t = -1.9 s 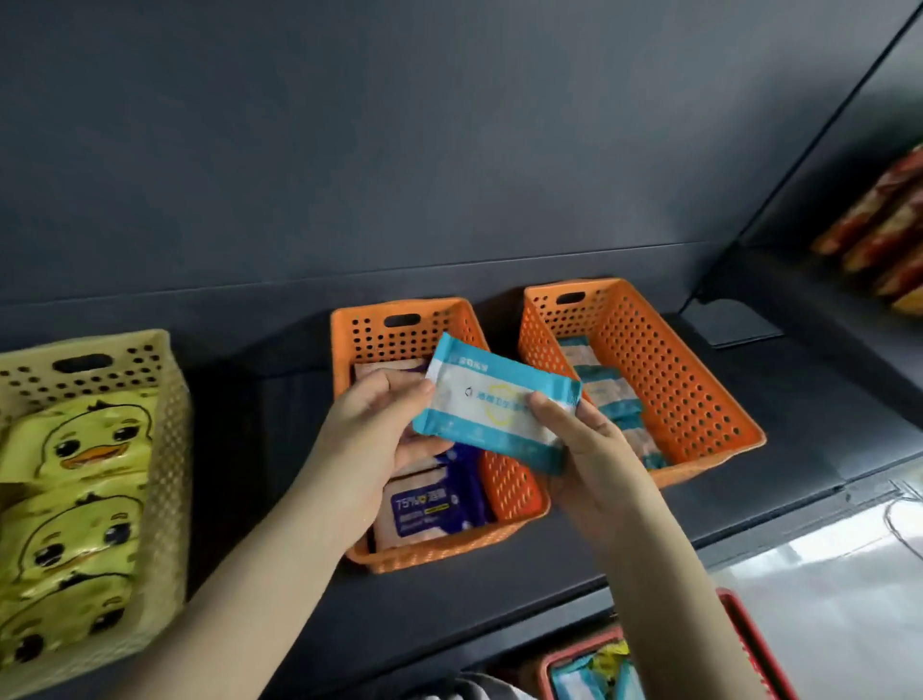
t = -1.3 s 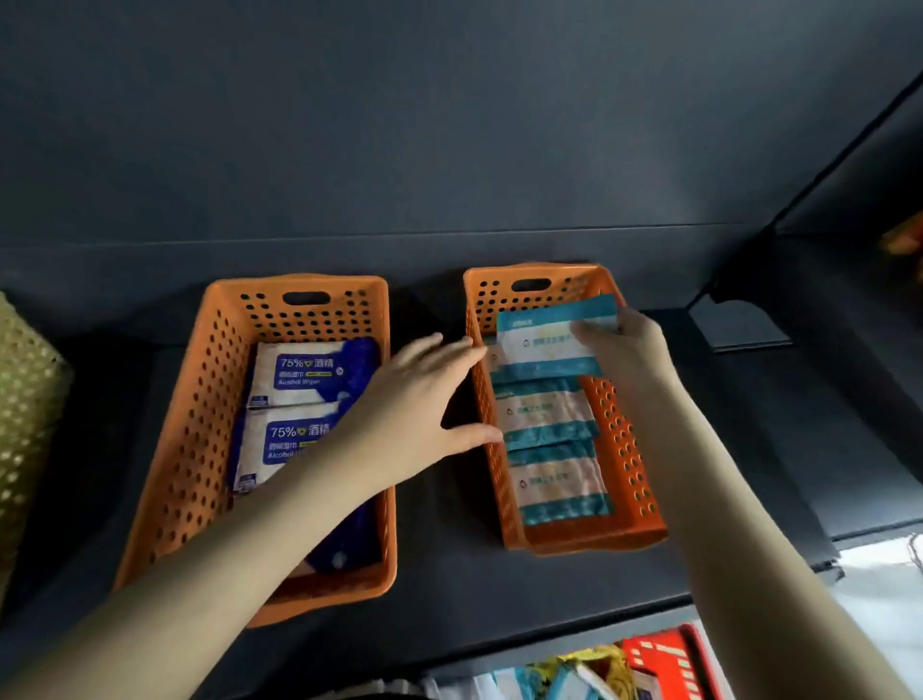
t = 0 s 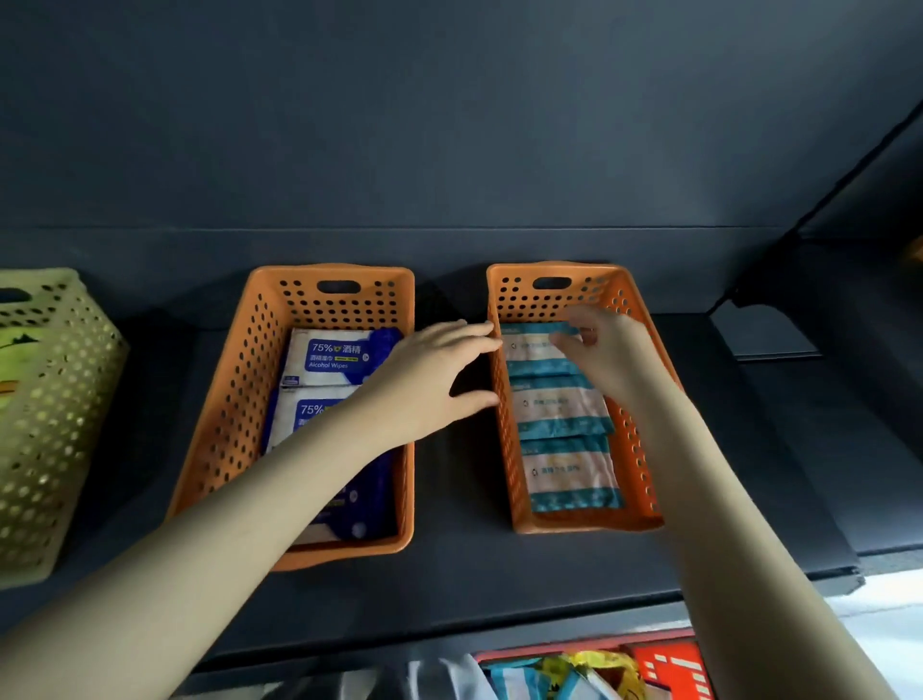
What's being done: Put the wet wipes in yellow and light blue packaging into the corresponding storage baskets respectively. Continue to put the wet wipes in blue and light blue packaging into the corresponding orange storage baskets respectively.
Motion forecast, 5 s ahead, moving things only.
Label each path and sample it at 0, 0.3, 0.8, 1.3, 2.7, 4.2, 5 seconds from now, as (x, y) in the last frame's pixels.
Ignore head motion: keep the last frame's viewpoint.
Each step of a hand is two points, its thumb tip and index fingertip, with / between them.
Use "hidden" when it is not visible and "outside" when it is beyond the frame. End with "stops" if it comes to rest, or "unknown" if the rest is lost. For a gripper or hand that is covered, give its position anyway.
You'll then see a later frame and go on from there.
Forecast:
light blue wet wipes pack: hidden outside outside outside outside outside (180, 422)
blue alcohol wipes pack: hidden hidden hidden hidden outside outside (354, 398)
left hand: (507, 393)/(503, 330) (437, 525)/(461, 476) outside outside outside outside (188, 379)/(188, 363)
right hand: (553, 331)/(563, 304) (603, 534)/(607, 486) outside outside outside outside (384, 399)/(405, 388)

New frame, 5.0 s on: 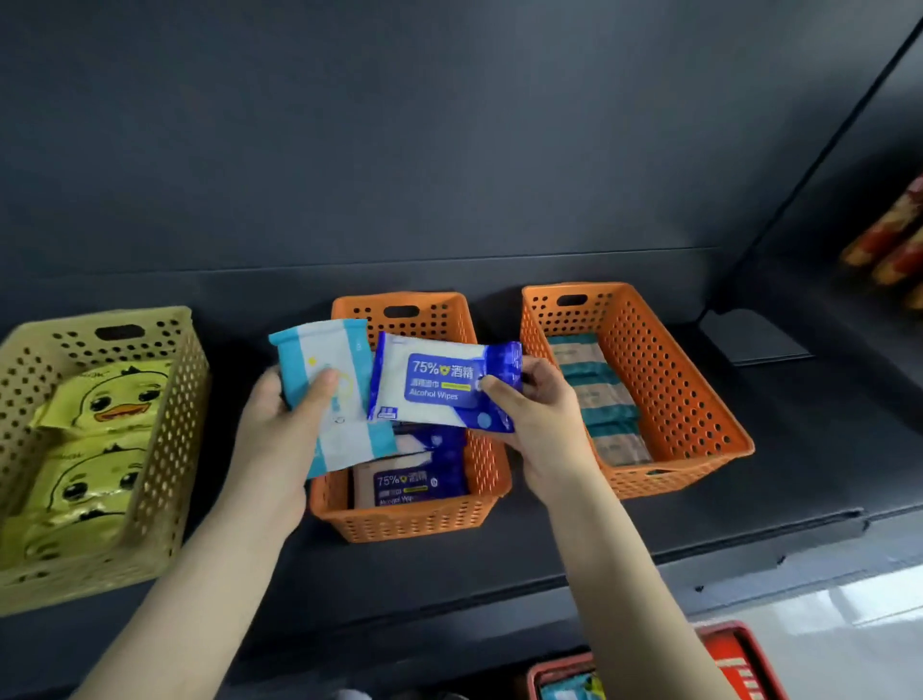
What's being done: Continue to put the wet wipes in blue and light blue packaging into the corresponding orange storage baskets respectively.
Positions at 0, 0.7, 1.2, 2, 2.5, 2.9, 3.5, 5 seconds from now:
light blue wet wipes pack: (333, 395) (303, 375) (297, 379) (489, 416) (633, 425) (618, 451) stops
blue alcohol wipes pack: (446, 384) (400, 478) (401, 480) (412, 478) stops
left hand: (331, 366)/(324, 357) (309, 355)/(301, 344) (295, 347)/(295, 345) (467, 392)/(483, 368) (593, 375)/(575, 346) (585, 381)/(569, 350) (581, 378)/(575, 352) outside/(540, 664)
right hand: (481, 373)/(494, 366) (408, 476)/(411, 441) (402, 470)/(404, 438) (534, 395)/(546, 381) (671, 410)/(665, 380) (633, 437)/(626, 407) (643, 436)/(633, 408) outside

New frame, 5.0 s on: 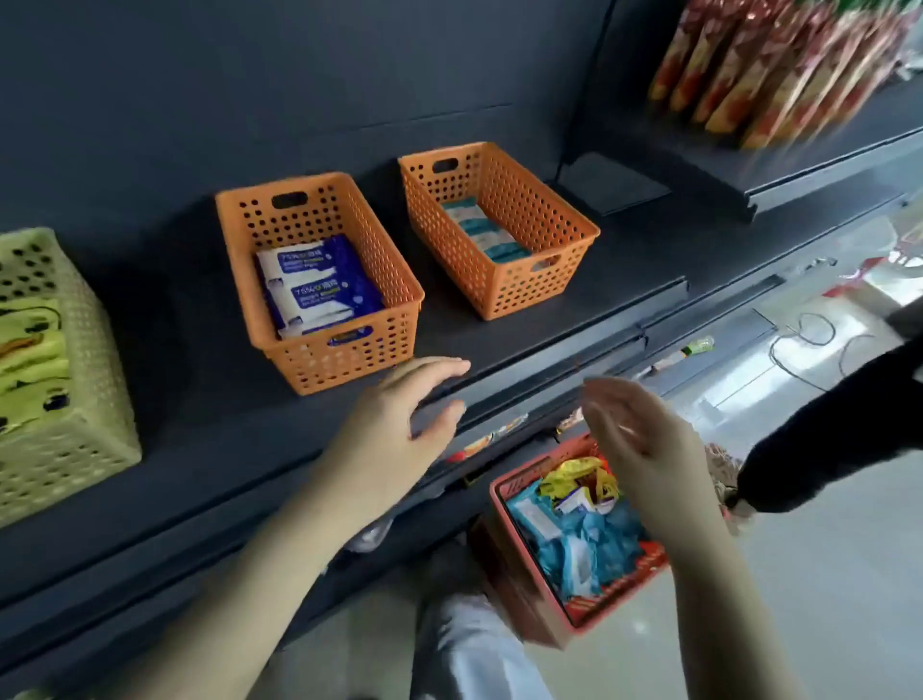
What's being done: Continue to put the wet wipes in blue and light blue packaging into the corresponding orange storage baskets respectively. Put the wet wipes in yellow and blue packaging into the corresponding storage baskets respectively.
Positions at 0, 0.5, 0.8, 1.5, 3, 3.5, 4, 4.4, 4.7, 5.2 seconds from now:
yellow duck wet wipes pack: (571, 475) (571, 475) (571, 475) (578, 468) (593, 483) (629, 461) (696, 409) (527, 429) (274, 524) (96, 486)
blue alcohol wipes pack: hidden hidden hidden (628, 474) (621, 500) (662, 466) (751, 390) (671, 358) (449, 498) (235, 507)
left hand: (456, 404)/(471, 365) (528, 560)/(544, 536) (554, 544)/(546, 533) (566, 486)/(550, 472) (598, 500)/(573, 480) (630, 468)/(625, 462) (715, 420)/(676, 411) (532, 432)/(501, 415) (240, 488)/(238, 458) (131, 486)/(99, 476)
right hand: (583, 409)/(578, 384) (683, 607)/(681, 593) (691, 542)/(685, 539) (634, 478)/(640, 483) (620, 506)/(621, 503) (665, 480)/(660, 462) (734, 376)/(688, 381) (663, 339)/(625, 347) (458, 423)/(450, 474) (272, 413)/(304, 440)

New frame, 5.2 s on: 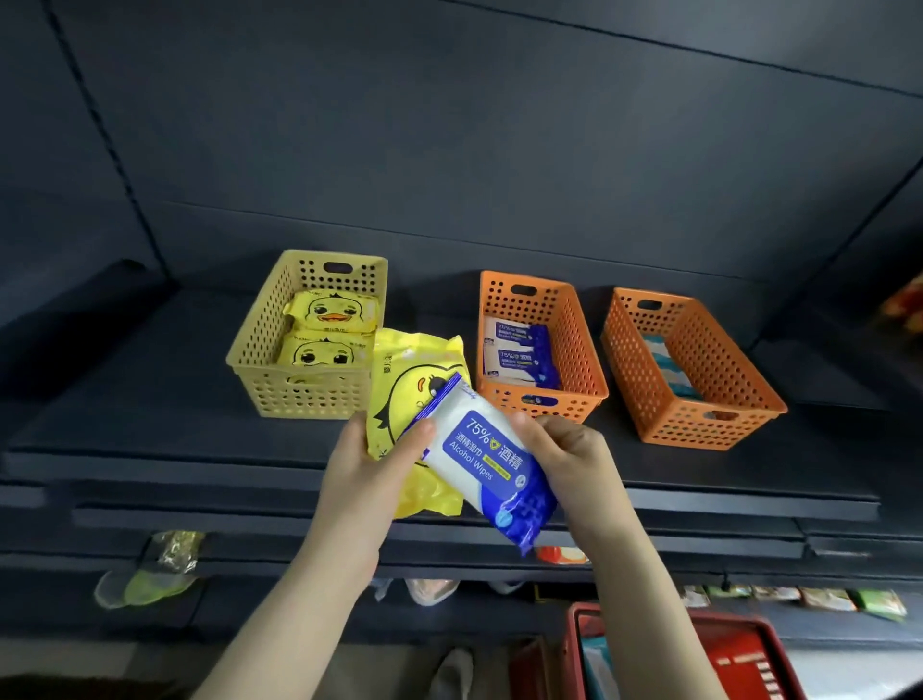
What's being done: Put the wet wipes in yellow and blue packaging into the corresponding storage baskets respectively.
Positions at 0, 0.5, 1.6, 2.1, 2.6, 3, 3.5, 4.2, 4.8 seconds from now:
yellow duck wet wipes pack: (415, 411) (448, 294) (454, 297) (478, 305) (400, 283) (320, 258) (322, 312) (321, 342) (318, 343)
blue alcohol wipes pack: (483, 460) (536, 302) (519, 386) stops
left hand: (427, 421)/(412, 407) (460, 291)/(433, 280) (452, 289)/(439, 285) (466, 286)/(467, 281) (340, 249)/(354, 257) (251, 239)/(265, 243) (266, 272)/(261, 265) (273, 280)/(279, 277) (273, 281)/(276, 276)
right hand: (513, 419)/(515, 448) (556, 306)/(555, 306) (516, 387)/(521, 371) (509, 275)/(499, 285) (451, 268)/(431, 279) (383, 242)/(376, 279) (351, 269)/(360, 303) (309, 341)/(326, 320) (301, 353)/(321, 320)

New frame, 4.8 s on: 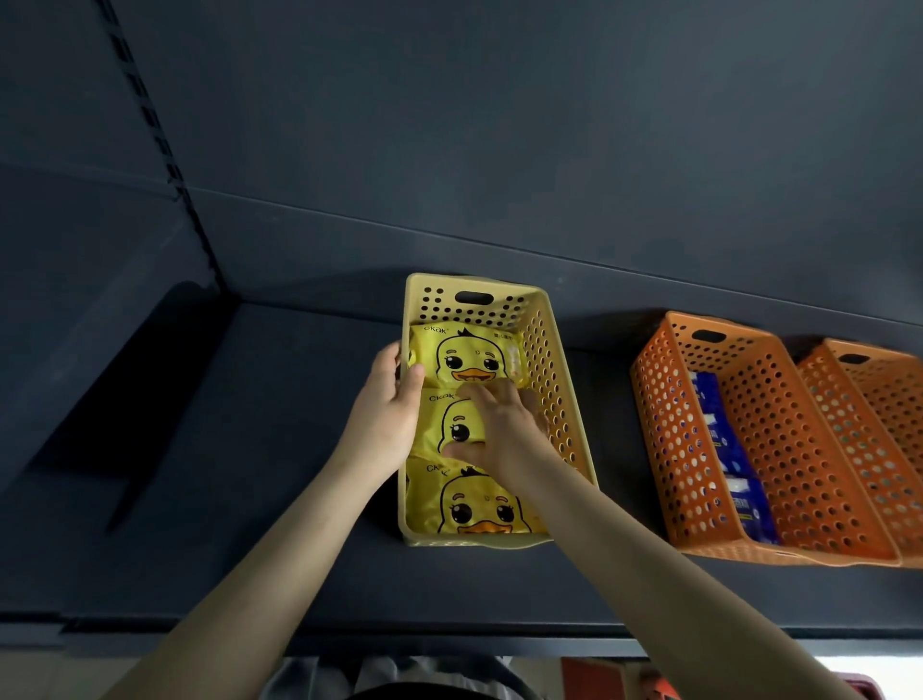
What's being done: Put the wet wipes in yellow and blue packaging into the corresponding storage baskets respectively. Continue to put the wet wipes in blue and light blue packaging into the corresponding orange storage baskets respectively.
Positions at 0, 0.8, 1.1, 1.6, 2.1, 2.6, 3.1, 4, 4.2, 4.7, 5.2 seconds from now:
left hand: (421, 355)/(409, 330) (417, 354)/(407, 333) (422, 360)/(406, 337) (651, 593)/(664, 545) outside outside outside/(673, 691) outside outside outside outside
right hand: (445, 444)/(458, 384) (433, 367)/(443, 328) (455, 352)/(464, 329) (789, 694)/(786, 650) outside outside outside outside outside outside outside

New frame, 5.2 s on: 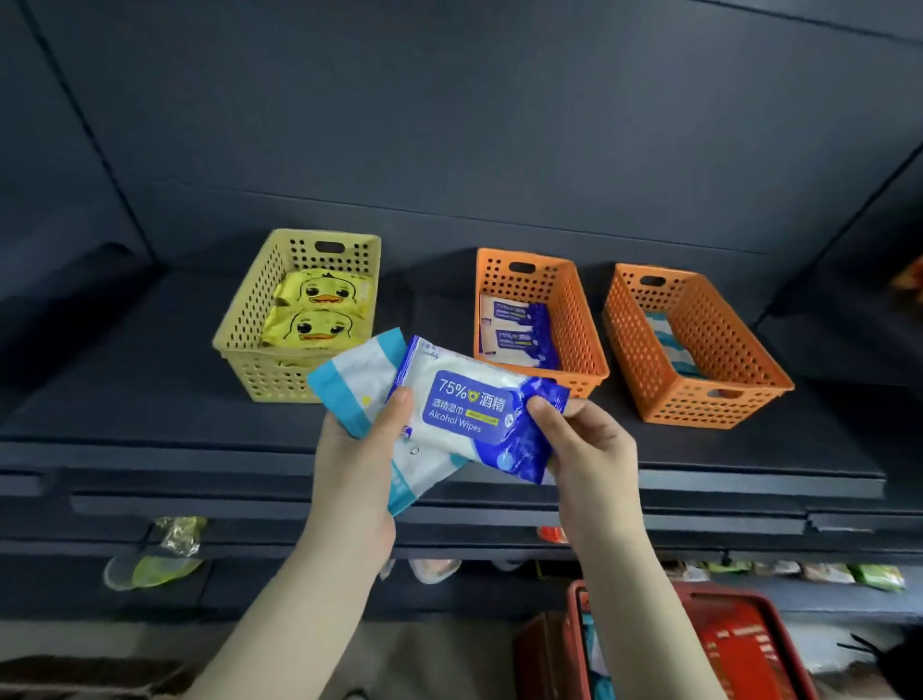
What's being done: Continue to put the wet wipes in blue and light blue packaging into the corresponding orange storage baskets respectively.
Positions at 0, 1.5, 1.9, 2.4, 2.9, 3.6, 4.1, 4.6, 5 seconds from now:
light blue wet wipes pack: (387, 423) (450, 288) (461, 288) (543, 305) (711, 308) (663, 354) (655, 355) (676, 348) (676, 348)
blue alcohol wipes pack: (479, 408) (514, 338) stops
left hand: (408, 386)/(392, 367) (442, 257)/(443, 258) (453, 272)/(458, 256) (507, 299)/(516, 285) (628, 289)/(634, 272) (644, 310)/(632, 277) (645, 309)/(634, 277) (655, 316)/(662, 301) (620, 523)/(638, 521)
right hand: (532, 403)/(536, 416) (517, 336)/(527, 316) (510, 247)/(507, 253) (577, 294)/(570, 295) (735, 304)/(729, 301) (672, 344)/(684, 336) (655, 354)/(663, 332) (726, 347)/(729, 331) (734, 644)/(729, 621)

